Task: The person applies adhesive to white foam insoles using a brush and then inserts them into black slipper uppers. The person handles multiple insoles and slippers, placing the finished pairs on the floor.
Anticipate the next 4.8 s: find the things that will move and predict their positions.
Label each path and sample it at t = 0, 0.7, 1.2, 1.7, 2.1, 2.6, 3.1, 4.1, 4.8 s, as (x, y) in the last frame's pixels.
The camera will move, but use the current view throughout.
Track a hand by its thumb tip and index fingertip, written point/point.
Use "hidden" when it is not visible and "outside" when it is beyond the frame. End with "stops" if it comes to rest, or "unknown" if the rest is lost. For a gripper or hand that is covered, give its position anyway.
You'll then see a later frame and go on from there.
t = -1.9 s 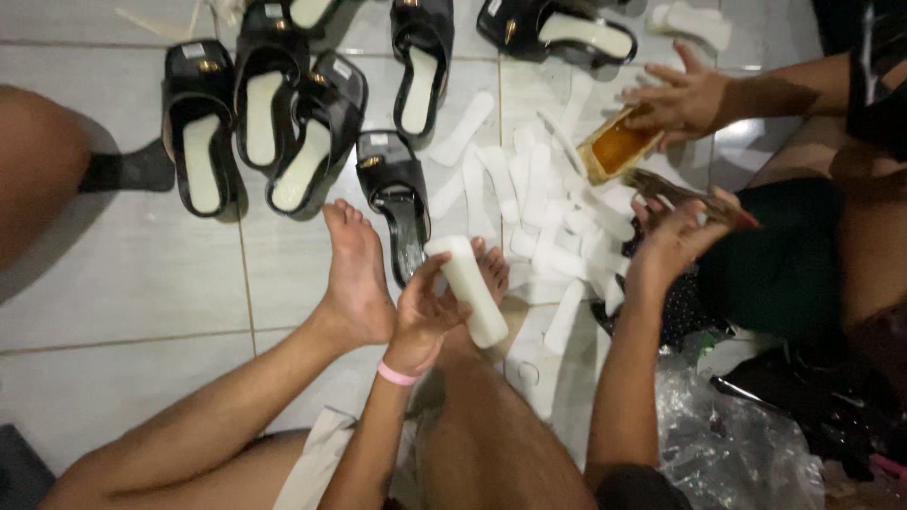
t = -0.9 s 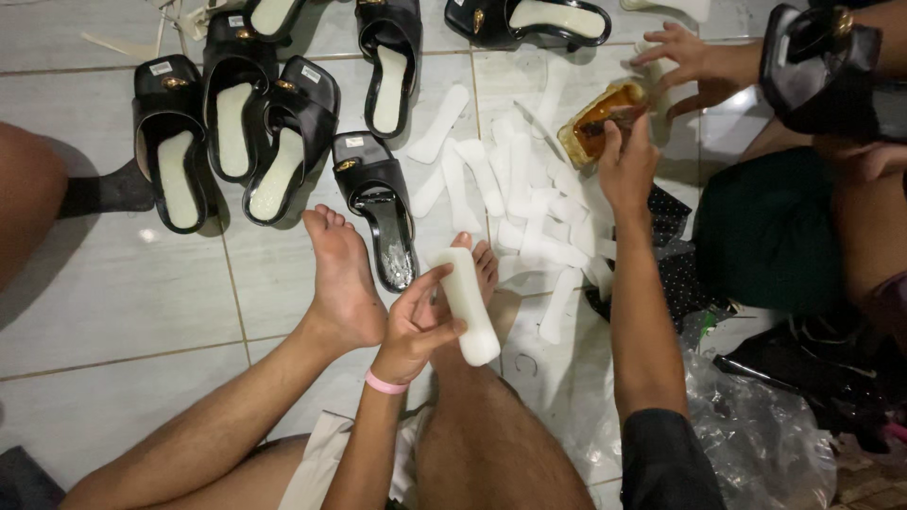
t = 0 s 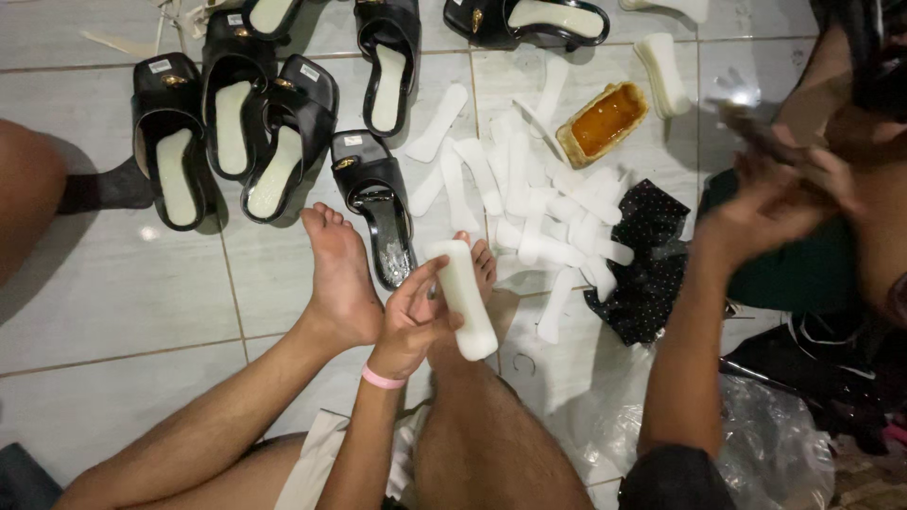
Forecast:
stack of white foam insoles: (463, 299) (444, 295) (436, 297) (432, 289) (433, 289) (422, 280) (421, 271) (424, 265) (394, 259)
glue brush with red-tipped handle: (782, 153) (523, 262) (552, 296) (507, 318) (545, 286) (518, 368) (496, 361) (505, 277) (496, 347)
left hand: (460, 322)/(449, 261) (437, 328)/(429, 252) (428, 329)/(422, 254) (425, 322)/(415, 247) (429, 321)/(420, 245) (421, 309)/(411, 234) (419, 296)/(409, 226) (430, 302)/(420, 228) (393, 293)/(367, 223)
right hand: (782, 164)/(813, 152) (530, 278)/(523, 271) (601, 246)/(552, 251) (497, 315)/(505, 312) (547, 306)/(527, 290) (506, 358)/(508, 360) (506, 374)/(464, 333) (489, 279)/(508, 277) (501, 339)/(491, 327)

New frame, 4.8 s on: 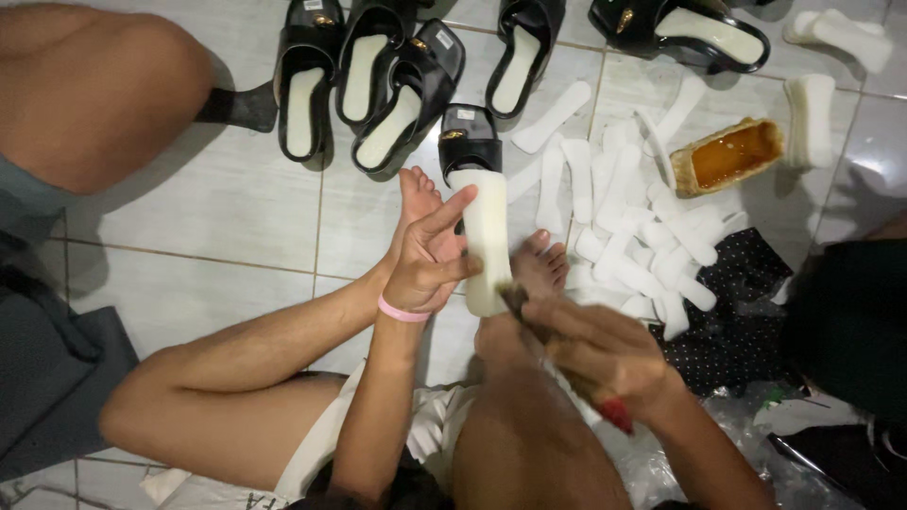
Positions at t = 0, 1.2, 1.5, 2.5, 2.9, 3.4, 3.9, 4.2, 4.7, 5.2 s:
stack of white foam insoles: (486, 242) (502, 253) (500, 258) (517, 308) (500, 281) (502, 250) (522, 273) (520, 273) (510, 268) (521, 287)
glue brush with red-tipped handle: (564, 357) (577, 323) (591, 379) (669, 237) (559, 382) (782, 196) (748, 157) (806, 179) outside (742, 346)
left hand: (475, 274)/(471, 200) (488, 286)/(493, 201) (489, 293)/(495, 203) (495, 340)/(528, 282) (481, 313)/(500, 245) (491, 277)/(502, 265) (501, 293)/(531, 287) (501, 291)/(529, 286) (498, 296)/(513, 282) (509, 315)/(519, 303)
right hand: (572, 351)/(564, 335) (594, 361)/(581, 326) (569, 386)/(564, 361) (694, 251)/(654, 239) (557, 321)/(559, 309) (784, 195)/(802, 189) (745, 156)/(765, 139) (806, 176)/(819, 164) outside (782, 390)/(769, 350)

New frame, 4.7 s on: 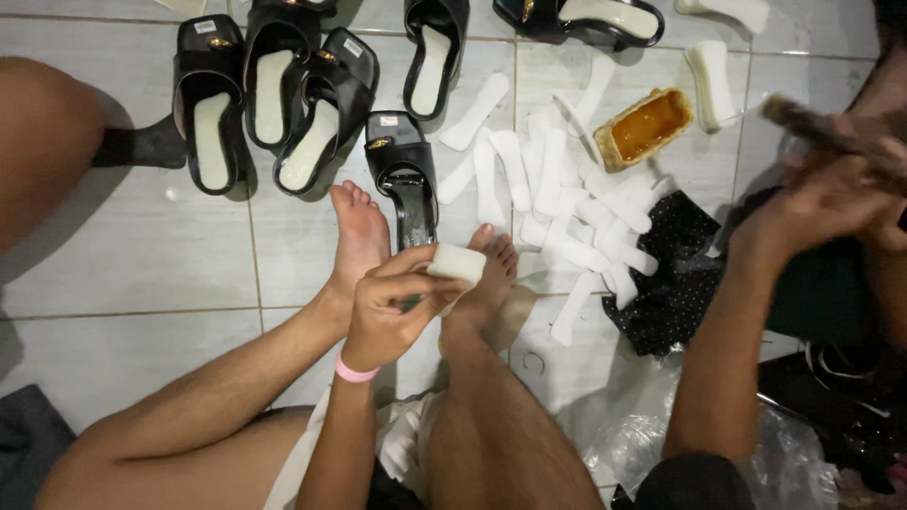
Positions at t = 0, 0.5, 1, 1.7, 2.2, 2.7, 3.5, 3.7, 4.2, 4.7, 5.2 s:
stack of white foam insoles: (453, 266) (466, 283) (453, 299) (442, 308) (441, 315) (448, 327) (454, 341) (454, 341) (458, 343) (451, 317) (453, 319)
glue brush with red-tipped handle: (843, 144) (677, 304) (586, 330) (588, 329) (582, 332) (586, 283) (594, 247) (583, 281) (576, 279) (592, 341) (639, 282)
left hand: (447, 296)/(458, 280) (460, 314)/(467, 299) (449, 326)/(464, 309) (436, 322)/(443, 305) (435, 329)/(444, 302) (451, 343)/(460, 326) (454, 360)/(466, 344) (452, 359)/(463, 344) (455, 364)/(469, 347) (443, 327)/(452, 305) (457, 334)/(460, 323)
right hand: (846, 162)/(864, 143) (718, 338)/(700, 303) (569, 347)/(571, 326) (566, 334)/(555, 332) (571, 352)/(568, 321) (572, 293)/(556, 276) (580, 243)/(565, 244) (570, 274)/(557, 274) (570, 268)/(555, 269) (581, 366)/(566, 330) (629, 305)/(636, 260)

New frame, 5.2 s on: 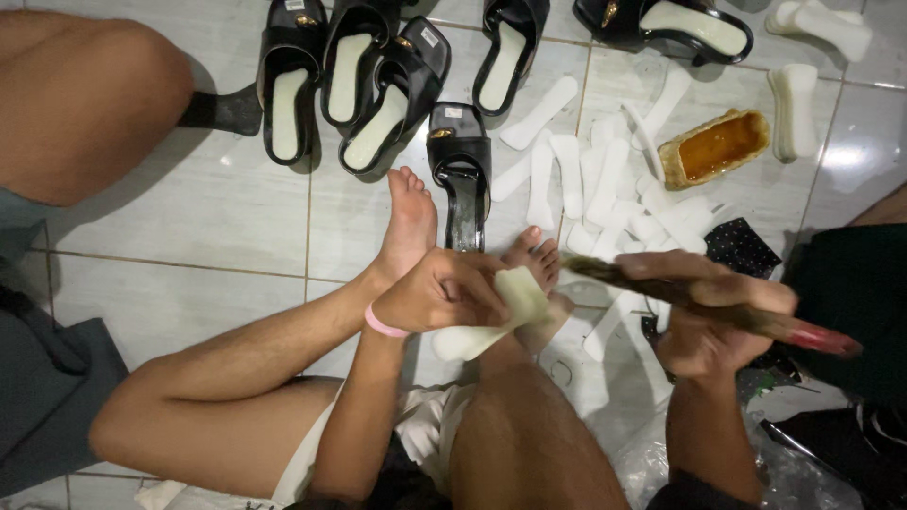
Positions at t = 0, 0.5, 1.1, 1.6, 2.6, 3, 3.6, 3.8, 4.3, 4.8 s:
stack of white foam insoles: (499, 316) (520, 290) (500, 270) (502, 255) (500, 245) (520, 259) (513, 265) (521, 280) (504, 264) (512, 277)
glue brush with red-tipped handle: (709, 305) (590, 283) (635, 301) (602, 307) (617, 305) (668, 325) (601, 350) (638, 373) (783, 200) (737, 147)
left hand: (500, 331)/(505, 321) (508, 306)/(507, 286) (501, 312)/(499, 228) (512, 287)/(516, 229) (504, 290)/(484, 231) (507, 301)/(505, 236) (497, 305)/(501, 241) (505, 316)/(511, 252) (489, 301)/(492, 236) (501, 316)/(504, 254)
right hand: (694, 327)/(708, 282) (536, 318)/(560, 264) (544, 292)/(610, 281) (531, 304)/(596, 295) (577, 340)/(609, 290) (635, 338)/(668, 304) (579, 354)/(590, 340) (626, 375)/(622, 361) (760, 185)/(788, 184) (725, 145)/(743, 131)

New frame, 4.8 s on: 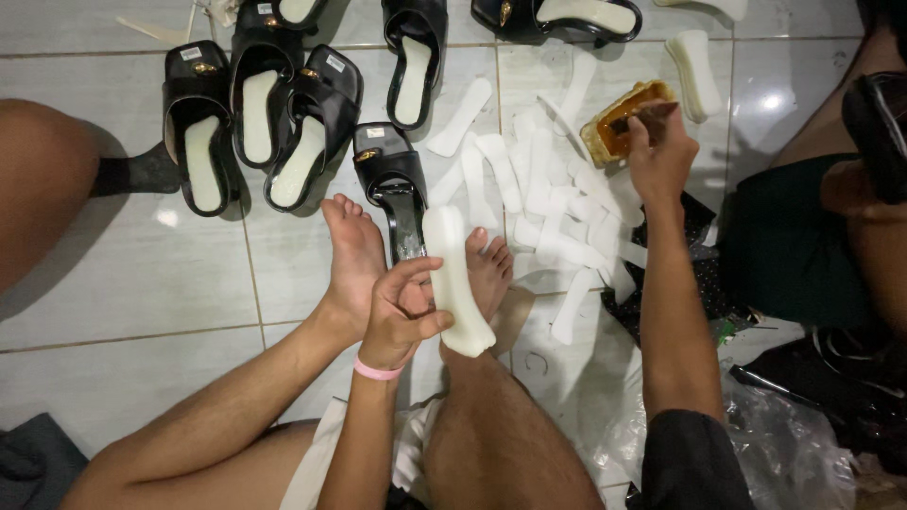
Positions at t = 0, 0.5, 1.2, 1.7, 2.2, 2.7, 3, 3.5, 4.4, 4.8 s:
glue brush with red-tipped handle: (645, 116) (683, 137) (666, 282) (557, 339) (556, 285) (543, 296) (601, 300) (570, 358) (557, 382) (550, 320)
left hand: (450, 322)/(441, 261) (453, 321)/(446, 260) (453, 315)/(447, 254) (435, 316)/(430, 250) (451, 331)/(455, 264) (445, 321)/(445, 255) (440, 323)/(447, 257) (439, 318)/(441, 252) (442, 311)/(442, 249) (454, 327)/(459, 257)
right hand: (635, 117)/(647, 101) (674, 143)/(690, 129) (636, 275)/(658, 261) (525, 330)/(524, 328) (533, 305)/(543, 281) (516, 291)/(529, 291) (580, 312)/(579, 299) (540, 351)/(546, 360) (529, 372)/(532, 372) (597, 312)/(538, 316)

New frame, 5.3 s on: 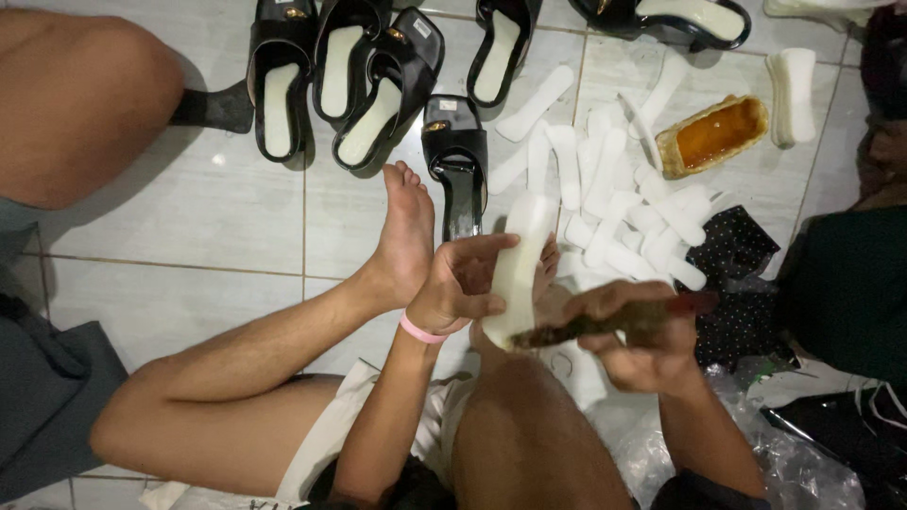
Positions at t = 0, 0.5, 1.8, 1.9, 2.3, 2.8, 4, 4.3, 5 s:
stack of white foam insoles: (517, 272) (517, 276) (504, 255) (502, 258) (502, 259) (493, 263) (493, 305) (489, 324) (477, 309)
glue brush with red-tipped handle: (614, 320) (614, 314) (742, 136) (735, 132) (785, 147) (862, 172) (654, 315) (679, 296) (644, 344)
left hand: (500, 314)/(515, 242) (500, 317)/(517, 248) (501, 298)/(504, 232) (501, 304)/(503, 230) (502, 305)/(498, 223) (494, 279)/(486, 237) (486, 317)/(500, 266) (482, 351)/(506, 313) (472, 339)/(495, 297)
right hand: (619, 331)/(597, 312) (637, 323)/(604, 312) (733, 132)/(753, 118) (724, 128)/(745, 116) (780, 136)/(804, 129) (847, 167)/(883, 161) (625, 339)/(633, 299) (688, 294)/(646, 281) (612, 352)/(610, 344)

